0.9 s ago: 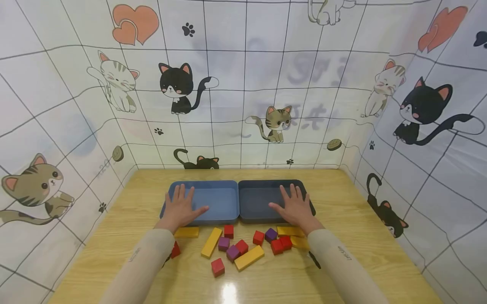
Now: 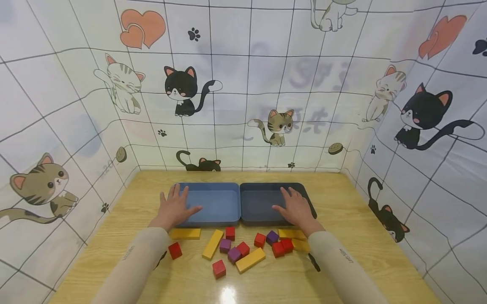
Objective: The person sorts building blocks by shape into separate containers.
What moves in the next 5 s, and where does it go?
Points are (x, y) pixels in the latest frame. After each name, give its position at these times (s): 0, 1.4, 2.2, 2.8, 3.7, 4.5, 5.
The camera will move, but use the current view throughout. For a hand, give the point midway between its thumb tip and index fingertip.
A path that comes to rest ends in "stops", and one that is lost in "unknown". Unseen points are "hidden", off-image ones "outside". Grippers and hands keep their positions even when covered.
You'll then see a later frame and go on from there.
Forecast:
left hand: (196, 197) (175, 204) (168, 209) (167, 211) (168, 210) (177, 211) (178, 211)
right hand: (281, 198) (274, 205) (264, 209) (255, 216) (242, 229) (225, 251) (222, 264)

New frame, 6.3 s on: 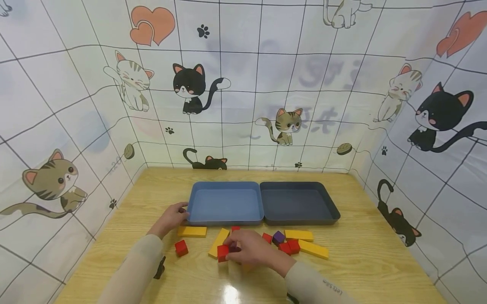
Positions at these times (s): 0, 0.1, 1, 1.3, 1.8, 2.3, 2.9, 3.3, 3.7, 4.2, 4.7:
red cube: (223, 253) (223, 248) (227, 212) (221, 207) (217, 208) (215, 209) (212, 215) stops
right hand: (227, 253) (227, 248) (230, 211) (225, 207) (222, 207) (218, 209) (216, 210) (221, 208) (228, 205) (253, 208) (284, 221)

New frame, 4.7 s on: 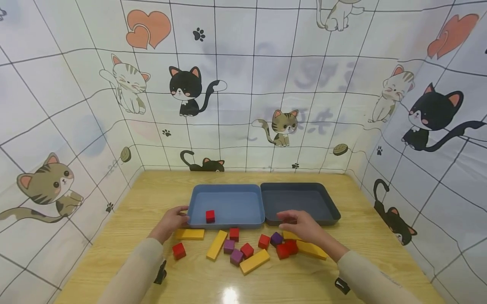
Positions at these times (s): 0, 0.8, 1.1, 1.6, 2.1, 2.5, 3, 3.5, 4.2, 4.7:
red cube: (291, 247) (291, 247) (291, 247) (292, 246) (294, 245) (293, 240) (282, 233) (268, 219) (247, 206) (236, 206)
right hand: (281, 222) (297, 242) (294, 245) (293, 247) (295, 245) (296, 241) (285, 233) (271, 219) (250, 206) (237, 206)

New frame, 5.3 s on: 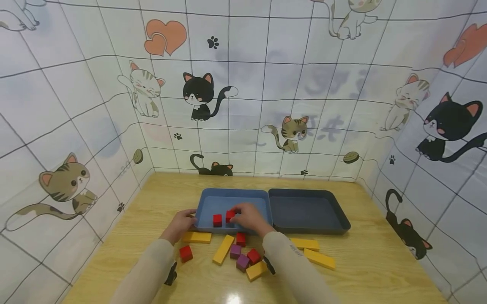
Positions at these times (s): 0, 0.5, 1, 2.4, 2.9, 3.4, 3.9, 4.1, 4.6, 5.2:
right hand: (233, 216) (229, 217) (231, 216) (270, 212) (295, 225) (298, 246) (293, 256) (292, 258) (292, 262) (288, 253)

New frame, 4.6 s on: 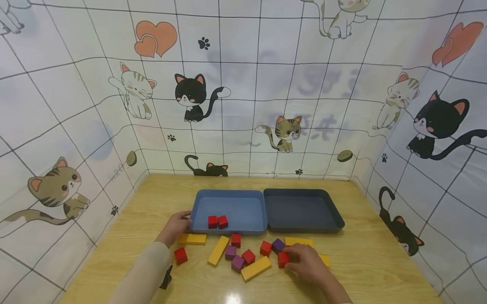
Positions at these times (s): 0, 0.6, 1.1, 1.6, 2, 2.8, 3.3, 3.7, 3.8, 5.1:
red cube: (284, 259) (280, 253) (279, 249) (275, 241) (270, 235) (256, 221) (249, 217) (244, 217) (243, 217) (233, 220)
right hand: (286, 261) (282, 253) (281, 249) (276, 241) (272, 235) (259, 220) (252, 216) (247, 216) (246, 215) (234, 219)

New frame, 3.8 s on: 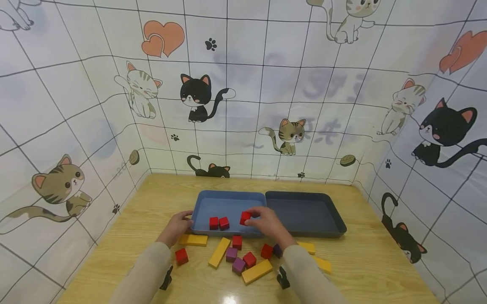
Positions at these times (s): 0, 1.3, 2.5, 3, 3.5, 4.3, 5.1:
red cube: (245, 219) (235, 222) (234, 225) stops
right hand: (248, 217) (236, 220) (242, 217) (255, 216) (265, 218) (284, 232) (289, 241)

